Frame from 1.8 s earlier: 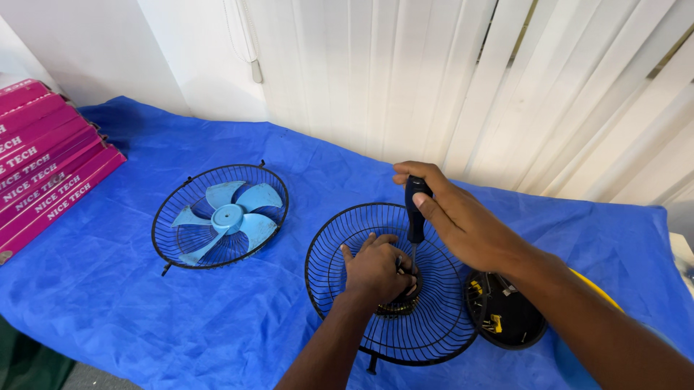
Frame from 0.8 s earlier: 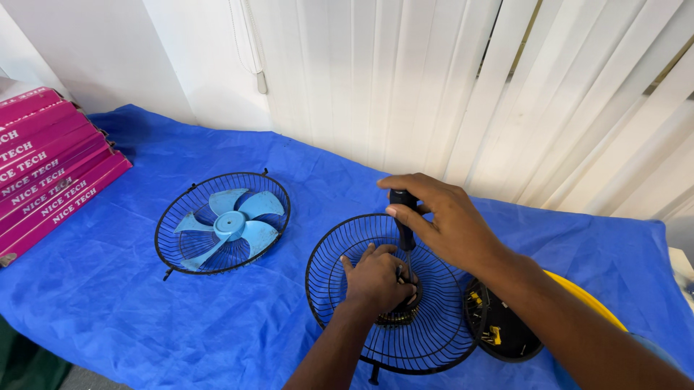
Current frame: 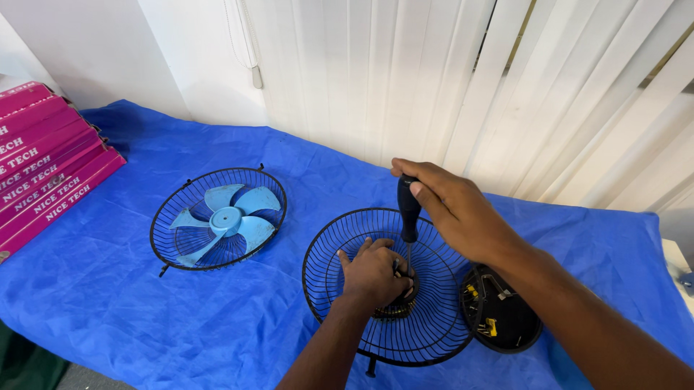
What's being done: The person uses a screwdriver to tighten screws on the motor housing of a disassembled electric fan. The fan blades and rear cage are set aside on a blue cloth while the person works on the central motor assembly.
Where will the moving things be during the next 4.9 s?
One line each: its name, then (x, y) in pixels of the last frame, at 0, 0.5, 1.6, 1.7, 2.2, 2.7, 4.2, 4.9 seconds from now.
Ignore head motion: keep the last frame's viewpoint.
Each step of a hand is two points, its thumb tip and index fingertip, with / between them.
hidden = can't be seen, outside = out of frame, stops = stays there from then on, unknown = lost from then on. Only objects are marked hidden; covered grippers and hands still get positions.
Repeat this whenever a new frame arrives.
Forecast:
black-handled screwdriver: (409, 222) (411, 223) (408, 223) (410, 222) (410, 221) (400, 224) (416, 229) (480, 216)
right hand: (408, 184)/(390, 158) (411, 192)/(390, 167) (394, 198)/(383, 160) (394, 201)/(395, 168) (398, 203)/(393, 170) (384, 207)/(381, 175) (384, 202)/(413, 195) (520, 219)/(512, 226)

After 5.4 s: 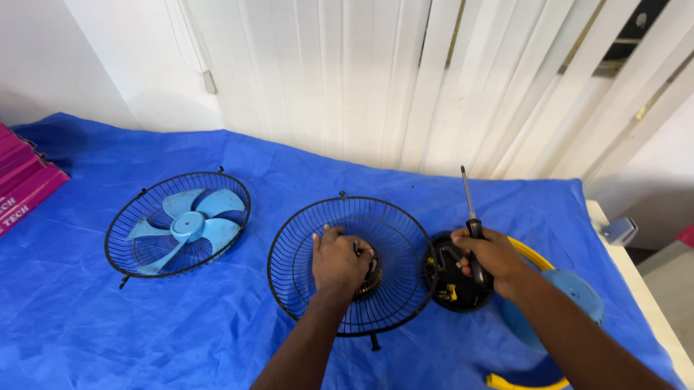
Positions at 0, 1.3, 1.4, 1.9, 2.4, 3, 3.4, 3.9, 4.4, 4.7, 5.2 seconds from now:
black-handled screwdriver: (474, 227) (443, 266) (440, 269) (436, 273) (444, 253) (424, 221) (387, 235) (381, 232) stops
small metal screw: hidden hidden hidden hidden hidden (414, 249) (379, 267) (353, 250) hidden hidden hidden
left hand: (370, 251)/(367, 248) (364, 257)/(354, 253) (366, 253)/(356, 250) (360, 265)/(354, 246) (364, 286)/(347, 230) (359, 292)/(336, 233) (352, 303)/(353, 251) (361, 301)/(356, 245) (365, 295)/(350, 243) (355, 299)/(352, 246) (348, 298)/(352, 249)
right hand: (457, 240)/(456, 240) (446, 292)/(445, 284) (442, 294)/(444, 287) (444, 295)/(455, 289) (448, 276)/(453, 261) (419, 248)/(413, 241) (384, 267)/(380, 260) (359, 244)/(355, 249) (358, 235)/(355, 240) (360, 235)/(356, 242) (361, 242)/(358, 248)

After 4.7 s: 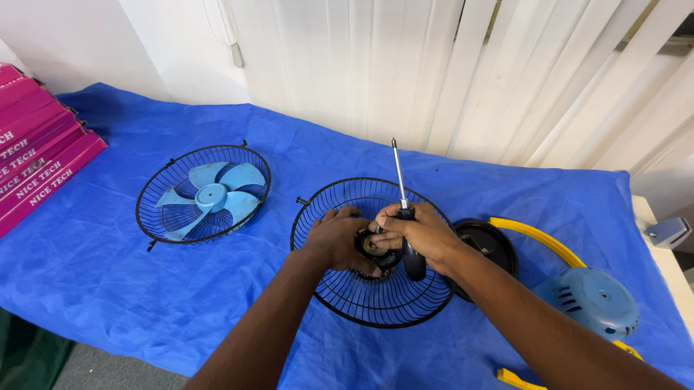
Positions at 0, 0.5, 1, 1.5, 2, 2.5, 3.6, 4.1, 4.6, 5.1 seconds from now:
black-handled screwdriver: (406, 210) (405, 211) (402, 208) (375, 245) (362, 250) (363, 242) (359, 257) (360, 255) (364, 246) (369, 250)
right hand: (382, 217)/(377, 224) (382, 224)/(379, 231) (381, 222)/(378, 226) (375, 256)/(372, 248) (373, 258)/(369, 255) (362, 260)/(368, 254) (366, 262)/(364, 255) (365, 261)/(364, 254) (366, 258)/(366, 247) (369, 257)/(360, 252)

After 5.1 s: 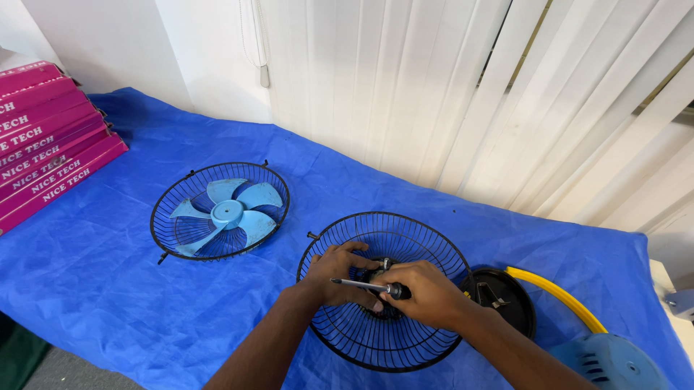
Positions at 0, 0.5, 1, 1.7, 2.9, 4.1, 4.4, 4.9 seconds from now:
black-handled screwdriver: (384, 288) (376, 285) (384, 287) (387, 279) (385, 282) (388, 280) (399, 258) (442, 254)
right hand: (384, 295)/(374, 289) (377, 299)/(380, 291) (384, 303)/(376, 289) (385, 295)/(392, 288) (383, 296)/(397, 289) (387, 295)/(403, 292) (418, 289)/(390, 249) (431, 244)/(420, 246)

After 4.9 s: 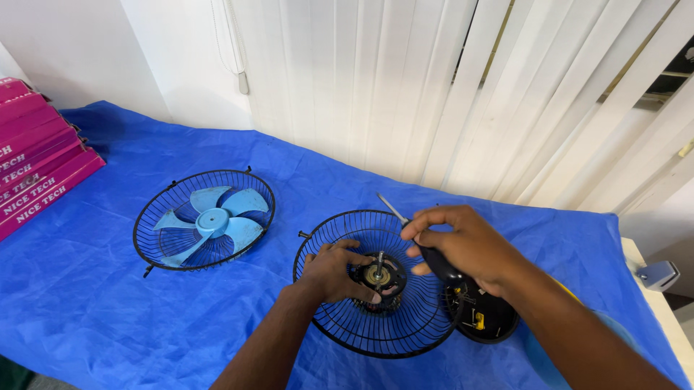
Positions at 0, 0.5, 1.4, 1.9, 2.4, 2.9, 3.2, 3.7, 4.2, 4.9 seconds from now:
black-handled screwdriver: (425, 245) (411, 213) (401, 234) (392, 227) (385, 231) (381, 231) (388, 232) (384, 230) stops
right hand: (414, 237)/(404, 239) (406, 225)/(413, 197) (387, 220)/(408, 193) (391, 209)/(390, 163) (381, 217)/(371, 161) (382, 201)/(364, 168) (383, 208)/(375, 178) (384, 200)/(367, 172) (384, 199)/(366, 172) (389, 195)/(370, 170)

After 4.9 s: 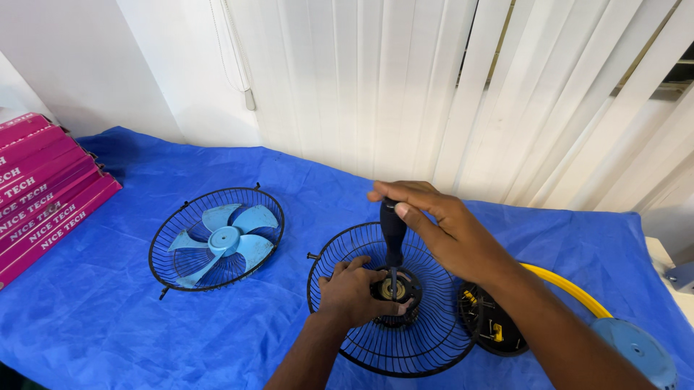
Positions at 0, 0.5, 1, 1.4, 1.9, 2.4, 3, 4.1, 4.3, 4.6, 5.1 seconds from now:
black-handled screwdriver: (394, 246) (399, 246) (391, 246) (397, 247) (401, 247) (401, 248) (401, 248) (395, 237) (406, 237) (401, 239) (395, 245)
right hand: (398, 212)/(377, 187) (390, 218)/(384, 202) (379, 224)/(371, 200) (393, 234)/(387, 205) (395, 206)/(377, 186) (408, 220)/(391, 190) (389, 221)/(381, 198) (375, 229)/(366, 191) (400, 222)/(385, 185) (392, 225)/(374, 191) (387, 233)/(362, 198)

